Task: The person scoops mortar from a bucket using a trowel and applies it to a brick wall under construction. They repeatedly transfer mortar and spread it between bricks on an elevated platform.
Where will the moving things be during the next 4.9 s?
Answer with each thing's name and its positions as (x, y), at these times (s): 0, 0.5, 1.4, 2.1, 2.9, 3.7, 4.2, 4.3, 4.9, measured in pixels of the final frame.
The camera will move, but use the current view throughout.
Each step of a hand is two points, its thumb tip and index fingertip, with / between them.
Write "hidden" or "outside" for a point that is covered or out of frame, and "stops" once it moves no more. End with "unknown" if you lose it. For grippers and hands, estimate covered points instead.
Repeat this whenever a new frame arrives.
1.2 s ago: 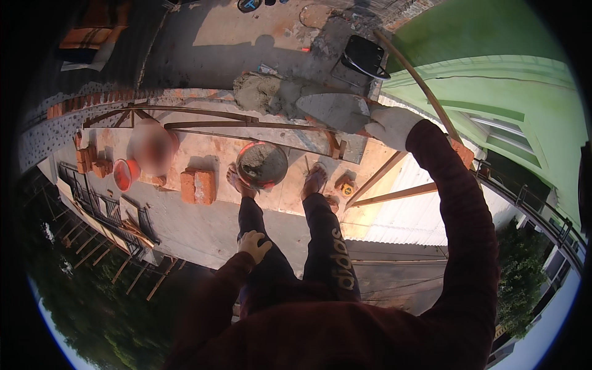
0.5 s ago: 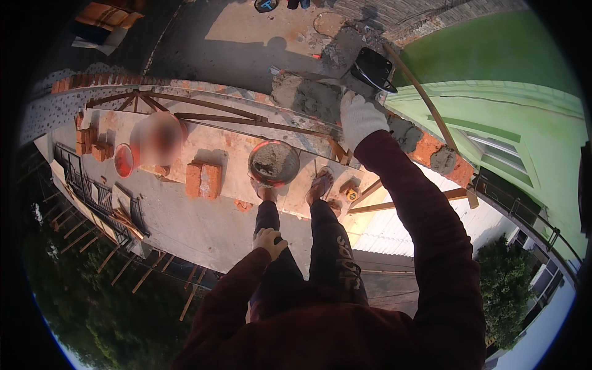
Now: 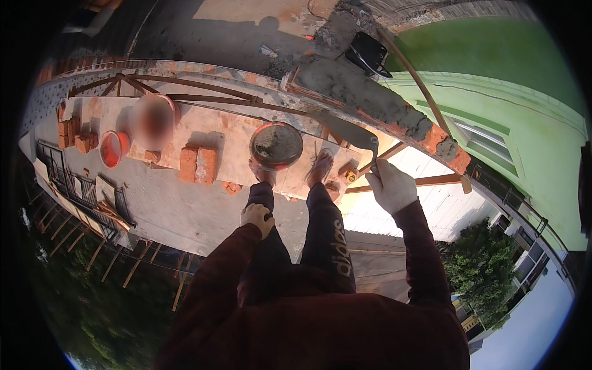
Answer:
metal masonry trowel: (352, 134) (395, 132) (291, 144) (285, 160) (448, 149) (412, 108) (445, 148) (437, 142) (454, 152)
right hand: (371, 172)/(380, 168) (410, 160)/(414, 156) (300, 160)/(301, 157) (300, 175)/(301, 171) (444, 168)/(445, 164) (430, 135)/(429, 132) (459, 171)/(458, 172) (452, 168)/(451, 168) (466, 176)/(468, 175)

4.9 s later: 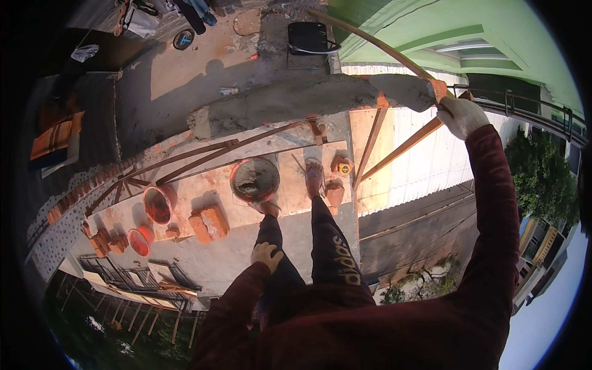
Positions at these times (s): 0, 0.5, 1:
metal masonry trowel: (410, 92) (293, 101) (276, 139)
left hand: (281, 254)/(275, 247) (278, 254)/(273, 248) (268, 256)/(262, 250)
right hand: (440, 113)/(443, 109) (334, 108)/(332, 100) (300, 166)/(309, 160)

